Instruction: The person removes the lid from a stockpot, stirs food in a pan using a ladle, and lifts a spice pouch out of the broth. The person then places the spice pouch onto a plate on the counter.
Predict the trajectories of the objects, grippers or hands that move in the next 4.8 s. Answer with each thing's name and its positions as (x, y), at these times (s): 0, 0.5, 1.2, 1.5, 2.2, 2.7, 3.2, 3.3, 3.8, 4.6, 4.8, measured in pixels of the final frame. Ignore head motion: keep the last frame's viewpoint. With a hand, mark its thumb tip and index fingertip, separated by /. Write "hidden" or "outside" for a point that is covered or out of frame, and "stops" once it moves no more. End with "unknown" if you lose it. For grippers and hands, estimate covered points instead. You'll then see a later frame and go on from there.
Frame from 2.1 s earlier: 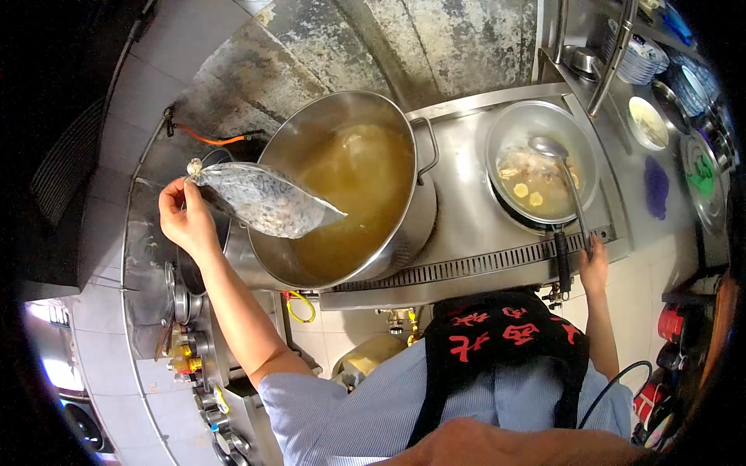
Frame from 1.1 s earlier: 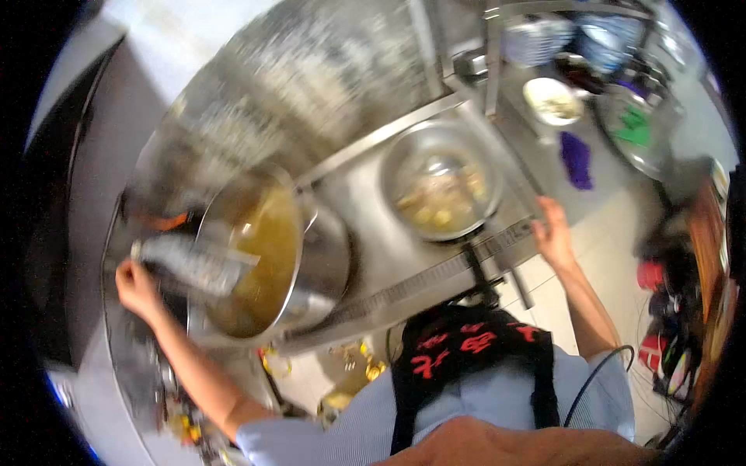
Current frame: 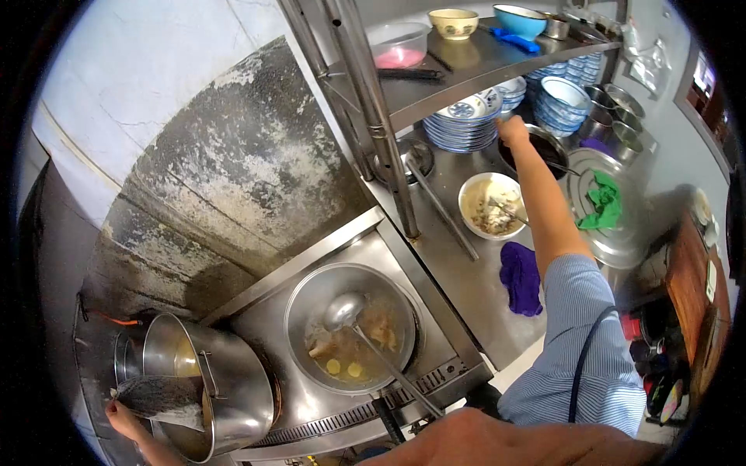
mesh spice pouch: (161, 398) (162, 401) (164, 400) (163, 403) (163, 399) (161, 397) (156, 406) (157, 408) (116, 416) outside outside
blue and white patterned plate: (469, 107) (468, 112) (472, 114) (471, 114) (471, 115) (484, 104) (530, 152) (533, 174) (259, 443) outside outside
right hand: (495, 117)/(510, 123) (481, 112)/(489, 115) (487, 95)/(494, 96) (486, 92)/(492, 94) (479, 95)/(483, 99) (498, 100)/(501, 104) (582, 169)/(586, 157) (584, 190)/(587, 172) (335, 420)/(323, 385) outside outside

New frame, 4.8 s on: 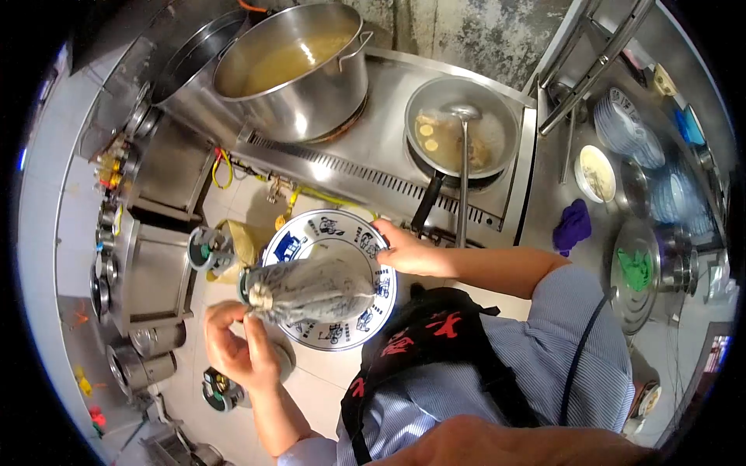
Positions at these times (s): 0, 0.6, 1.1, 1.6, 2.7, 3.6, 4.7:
mesh spice pouch: (312, 290) (274, 452) outside (261, 456) outside outside outside
blue and white patterned plate: (329, 280) (285, 421) (268, 441) (272, 430) (300, 449) (290, 455) outside
left hand: (249, 316)/(243, 317) outside outside outside outside outside outside
right hand: (379, 257)/(367, 235) (308, 407)/(294, 391) (272, 420)/(258, 412) (276, 413)/(263, 405) (333, 455)/(326, 446) (326, 465)/(324, 459) outside

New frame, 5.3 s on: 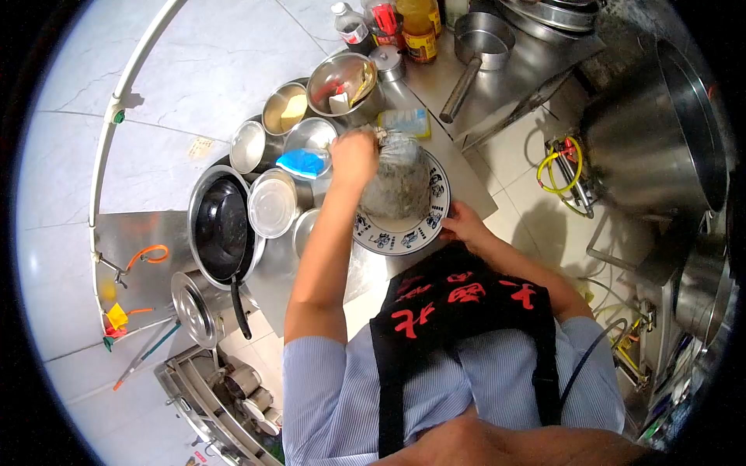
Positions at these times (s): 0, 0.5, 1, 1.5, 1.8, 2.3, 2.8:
mesh spice pouch: (395, 181) (386, 190) (385, 198) (383, 198) (378, 195) stops
blue and white patterned plate: (397, 200) (385, 199) (381, 209) stops
left hand: (370, 146)/(369, 145) (351, 158)/(351, 156) (342, 169)/(341, 169) (331, 194)/(331, 183) (330, 280)/(330, 265) (376, 395)/(386, 388) (379, 461)/(389, 460)
right hand: (440, 220)/(440, 208) (427, 218)/(430, 206) (437, 243)/(437, 234) (453, 331)/(459, 323) (443, 375)/(451, 364) (418, 443)/(426, 434) outside

